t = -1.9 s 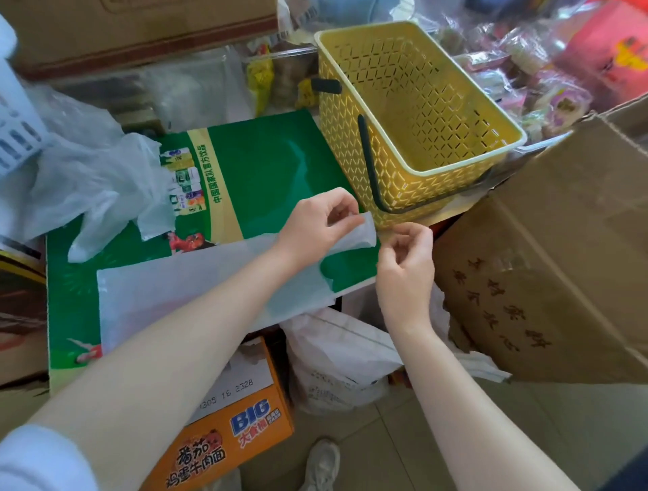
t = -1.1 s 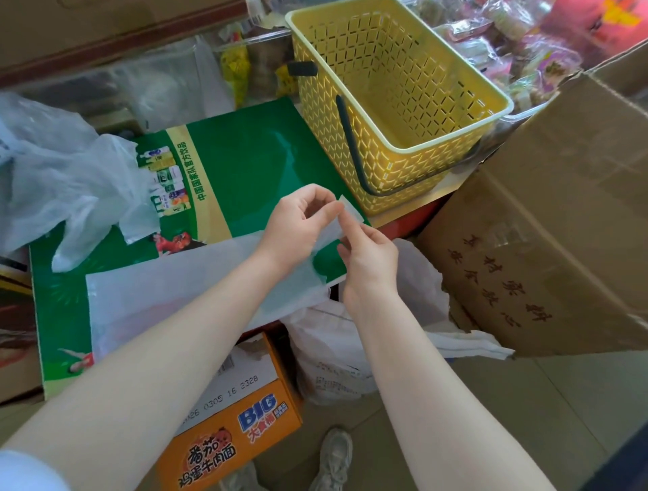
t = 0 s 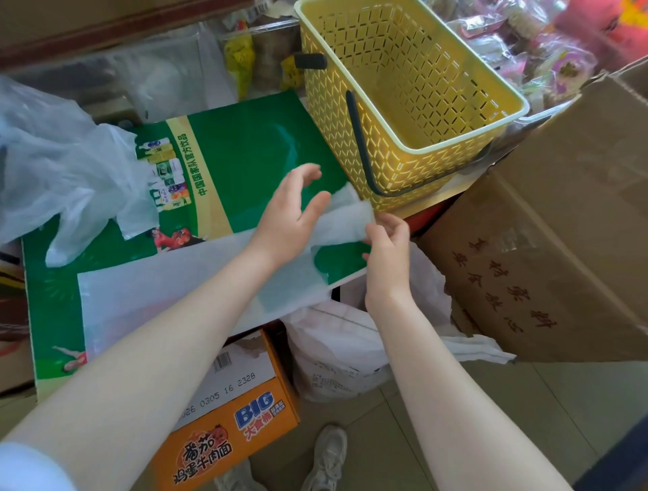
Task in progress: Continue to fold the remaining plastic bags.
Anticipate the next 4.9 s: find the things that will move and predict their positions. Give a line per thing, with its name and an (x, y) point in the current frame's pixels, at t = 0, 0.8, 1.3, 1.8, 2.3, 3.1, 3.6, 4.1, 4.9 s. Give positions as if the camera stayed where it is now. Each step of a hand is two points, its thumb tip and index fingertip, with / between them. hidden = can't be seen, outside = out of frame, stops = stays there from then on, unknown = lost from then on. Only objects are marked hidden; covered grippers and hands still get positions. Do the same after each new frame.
translucent white plastic bag: (208, 283) (234, 282) (211, 287) (227, 290) (229, 307) (171, 315) (195, 319) (241, 259) (252, 274)
left hand: (326, 194)/(323, 175) (219, 316)/(185, 250) (197, 321)/(198, 290) (217, 340)/(192, 272) (281, 342)/(295, 317) (177, 356)/(192, 371) (141, 299)/(126, 299) (194, 220)/(188, 198) (210, 238)/(236, 216)
right hand: (369, 227)/(372, 214) (280, 264)/(311, 217) (206, 289)/(221, 234) (297, 251)/(324, 212) (323, 281)/(320, 257) (196, 264)/(213, 279) (204, 276)/(226, 256) (265, 220)/(278, 236) (246, 219)/(273, 228)

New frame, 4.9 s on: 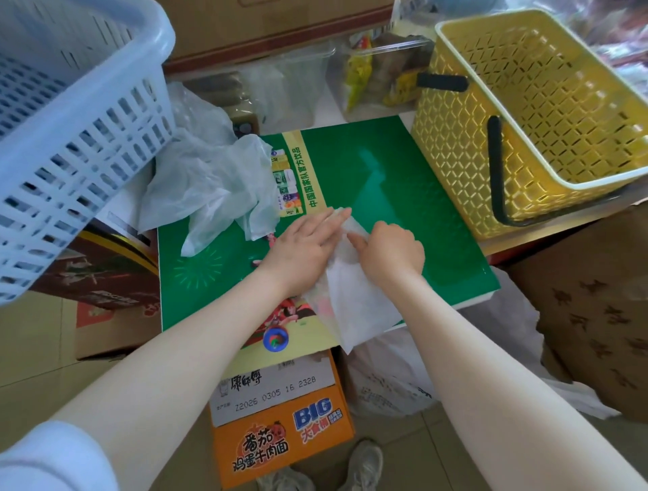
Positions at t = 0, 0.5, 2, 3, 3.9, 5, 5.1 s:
translucent white plastic bag: (352, 283) (356, 278) (346, 273) (352, 271) (332, 283) (327, 281) (320, 282)
left hand: (321, 244)/(343, 225) (334, 252)/(333, 215) (364, 298)/(345, 305) (375, 294)/(357, 265) (297, 287)/(292, 301) (322, 312)/(304, 254) (321, 312)/(304, 252)
right hand: (354, 229)/(374, 240) (407, 283)/(423, 291) (365, 296)/(361, 256) (384, 302)/(386, 267) (377, 264)/(386, 282) (302, 288)/(305, 252) (311, 288)/(319, 260)

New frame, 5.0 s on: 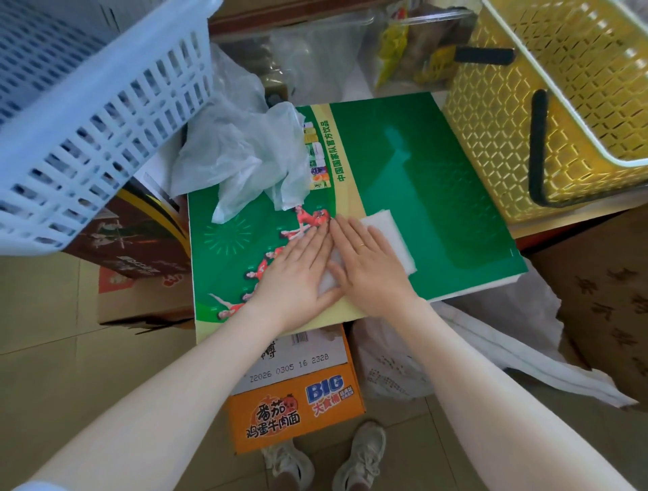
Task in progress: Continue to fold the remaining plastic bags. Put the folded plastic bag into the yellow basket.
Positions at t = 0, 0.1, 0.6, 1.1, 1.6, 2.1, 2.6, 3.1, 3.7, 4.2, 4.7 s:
translucent white plastic bag: (354, 253) (347, 255) (345, 254) (346, 259) (616, 84) (557, 137) (634, 116) hidden hidden hidden hidden
translucent white plastic bag: (243, 147) (243, 147) (243, 147) (243, 147) (243, 147) (243, 147) (243, 147) (259, 168) (267, 285) (270, 377) (269, 383)
left hand: (349, 283)/(331, 227) (349, 283)/(332, 225) (344, 287)/(356, 234) (318, 284)/(331, 283) (516, 46)/(498, 49) (529, 140)/(532, 140) (321, 184)/(321, 142) (278, 218)/(284, 202) (222, 205)/(233, 220) (166, 321)/(219, 325) (191, 322)/(195, 359)
right hand: (330, 259)/(331, 225) (337, 260)/(344, 235) (374, 247)/(381, 213) (362, 291)/(363, 244) (620, 117)/(619, 122) (566, 136)/(571, 141) (422, 125)/(407, 137) (372, 200)/(369, 191) (333, 237)/(311, 242) (367, 296)/(366, 315) (365, 304)/(358, 335)

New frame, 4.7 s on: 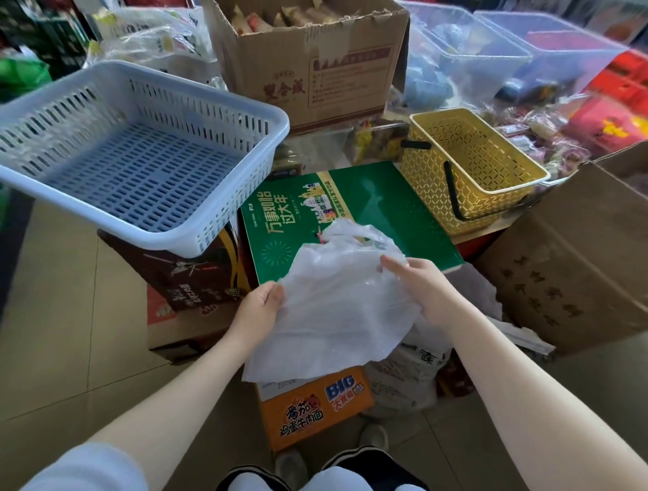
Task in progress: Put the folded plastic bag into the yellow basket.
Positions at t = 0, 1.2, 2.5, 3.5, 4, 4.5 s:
translucent white plastic bag: (334, 304) (332, 343) (334, 302) (338, 295) (357, 301) (355, 297)
left hand: (285, 283)/(285, 307) (340, 266)/(335, 284) (251, 271)/(255, 277) (313, 248)/(314, 255) (300, 249)/(304, 253) (290, 254)/(295, 256)
right hand: (378, 256)/(376, 275) (354, 264)/(352, 259) (455, 251)/(460, 236) (357, 265)/(355, 249) (369, 248)/(399, 254) (379, 265)/(390, 266)

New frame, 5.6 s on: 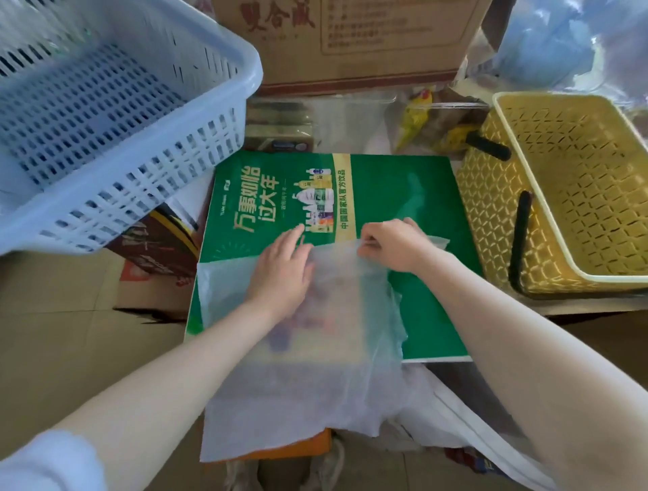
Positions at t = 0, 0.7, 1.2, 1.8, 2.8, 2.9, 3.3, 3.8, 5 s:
translucent white plastic bag: (304, 339) (304, 338) (297, 334) (305, 328) (305, 266) (300, 267) (279, 267) (278, 273) (307, 264)
left hand: (308, 262)/(306, 239) (305, 297)/(296, 253) (285, 284)/(272, 242) (260, 281)/(239, 264) (290, 269)/(283, 244) (285, 272)/(286, 243) (250, 354)/(244, 330) (226, 324)/(233, 292) (232, 329)/(260, 301)
right hand: (360, 241)/(367, 242) (400, 254)/(413, 240) (337, 275)/(351, 242) (432, 250)/(449, 250) (383, 214)/(386, 202) (337, 271)/(342, 245) (314, 312)/(318, 293) (368, 312)/(388, 287) (342, 322)/(334, 317)

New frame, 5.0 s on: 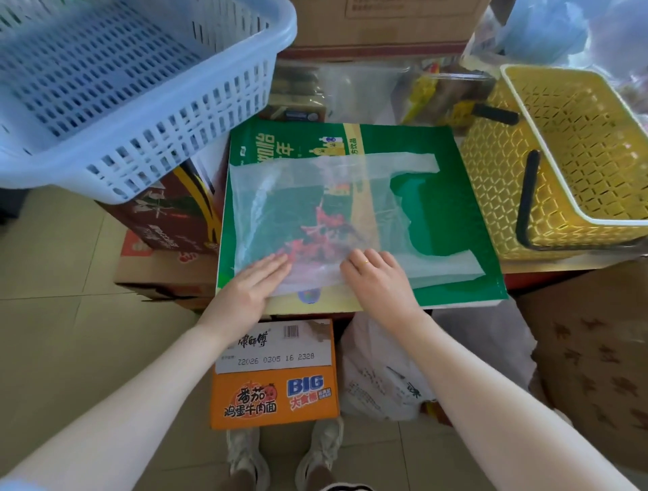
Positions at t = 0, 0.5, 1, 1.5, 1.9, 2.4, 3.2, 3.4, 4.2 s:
left hand: (256, 286)/(282, 259) (268, 303)/(285, 290) (283, 261)/(280, 270) (268, 269)/(272, 269) (261, 290)/(280, 261) (312, 283)/(310, 244) (290, 273)/(266, 239) (282, 259)/(272, 225) (281, 321)/(275, 280)
right hand: (364, 276)/(355, 273) (390, 292)/(372, 279) (329, 267)/(336, 269) (325, 260)/(329, 252) (366, 278)/(353, 266) (317, 288)/(323, 262) (430, 277)/(454, 254) (327, 270)/(331, 242) (343, 318)/(341, 283)

